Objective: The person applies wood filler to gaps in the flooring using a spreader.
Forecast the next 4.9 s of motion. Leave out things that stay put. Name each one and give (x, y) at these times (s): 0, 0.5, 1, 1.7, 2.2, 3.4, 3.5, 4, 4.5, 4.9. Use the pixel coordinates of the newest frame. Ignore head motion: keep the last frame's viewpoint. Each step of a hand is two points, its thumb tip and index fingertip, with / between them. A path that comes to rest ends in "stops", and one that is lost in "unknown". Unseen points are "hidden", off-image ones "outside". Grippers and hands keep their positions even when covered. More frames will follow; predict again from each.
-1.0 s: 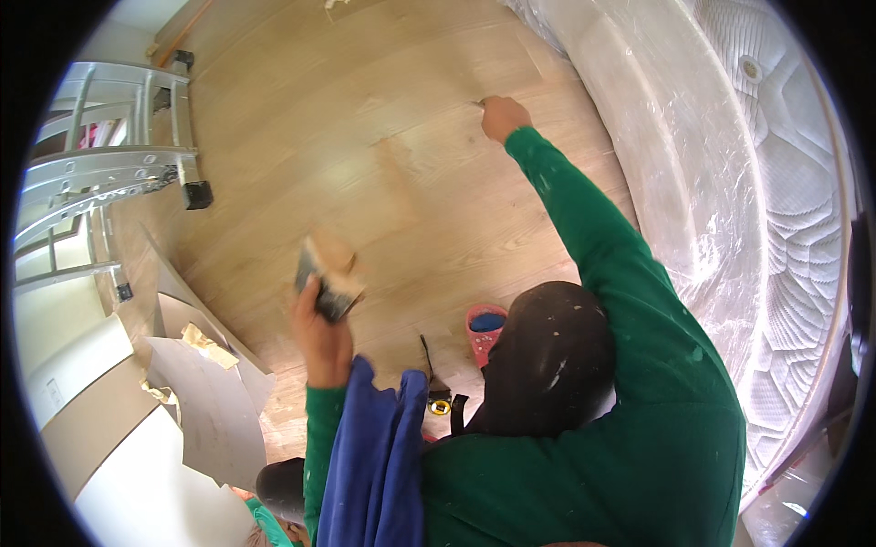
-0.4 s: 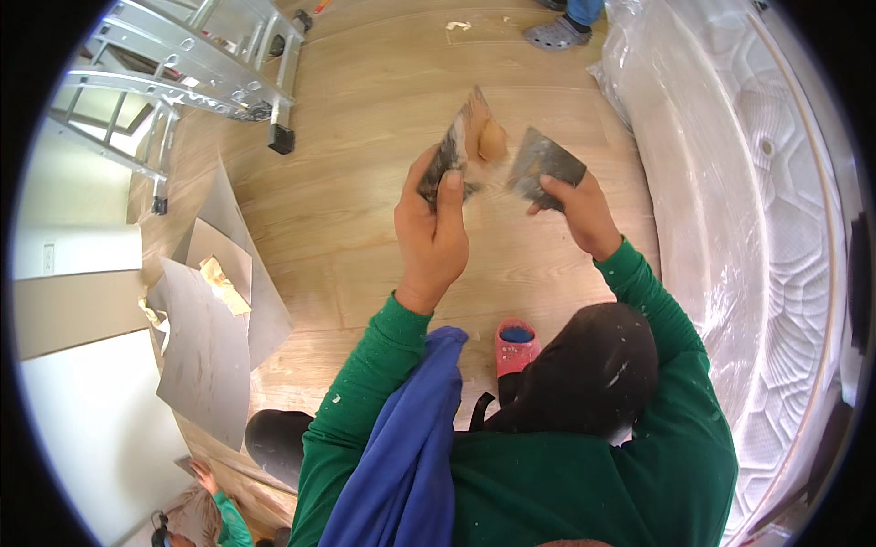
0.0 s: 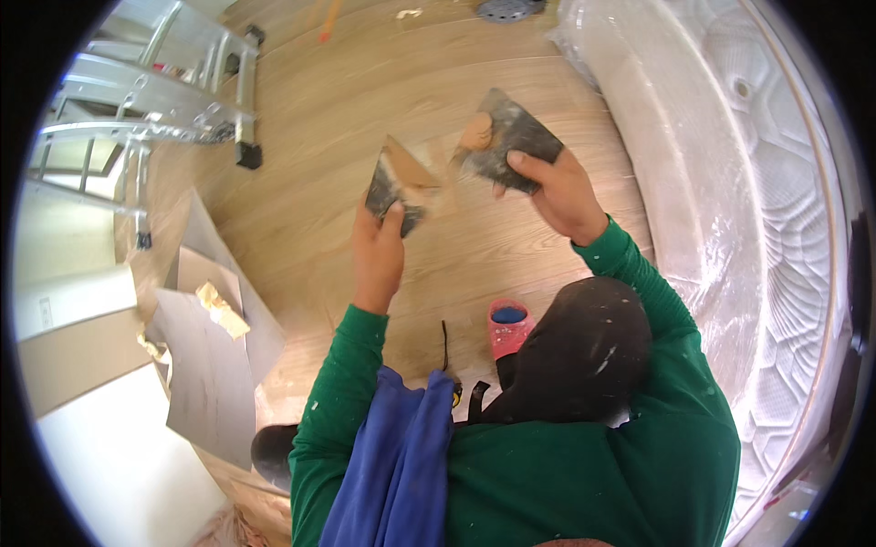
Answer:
wide metal spreader with wood filler: (401, 186) (414, 160) (374, 153) (350, 256) (336, 276) (392, 221) (419, 198) (488, 188) (462, 166) (453, 120)
small dark metal spreader: (508, 141) (497, 144) (547, 117) (543, 126) (510, 123) (453, 133) (451, 157) (518, 176) (508, 172) (510, 124)
left hand: (402, 204)/(408, 178) (397, 161)/(407, 146) (354, 163)/(361, 154) (328, 265)/(335, 256) (320, 281)/(326, 270) (381, 220)/(390, 212) (404, 201)/(413, 193) (458, 210)/(483, 175) (442, 161)/(454, 150) (435, 115)/(437, 107)
right hand: (520, 161)/(498, 139) (532, 146)/(479, 130) (563, 124)/(541, 115) (557, 131)/(542, 121) (525, 130)/(516, 121) (468, 150)/(454, 137) (474, 174)/(451, 147) (531, 169)/(509, 168) (527, 184)/(503, 158) (545, 135)/(505, 120)

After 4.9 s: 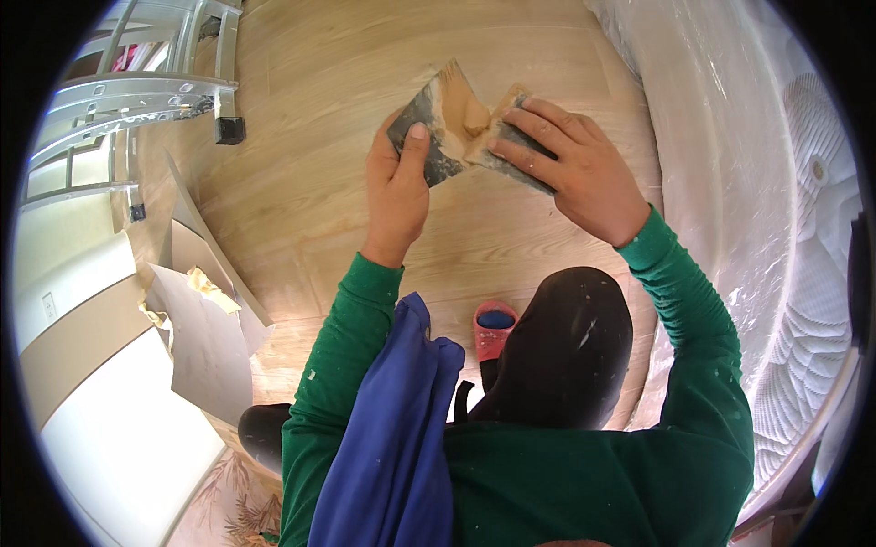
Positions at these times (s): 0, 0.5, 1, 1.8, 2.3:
wide metal spreader with wood filler: (441, 126) (175, 236) (161, 395) (199, 472) (227, 488)
small dark metal spreader: (515, 141) (595, 99) (565, 107) (513, 100) (555, 93)
left hand: (415, 123)/(422, 105) (145, 273)/(148, 243) (153, 420)/(152, 401) (193, 482)/(190, 464) (220, 505)/(214, 483)
right hand: (561, 160)/(509, 138) (603, 105)/(590, 92) (574, 116)/(567, 103) (524, 107)/(531, 107) (551, 105)/(549, 95)

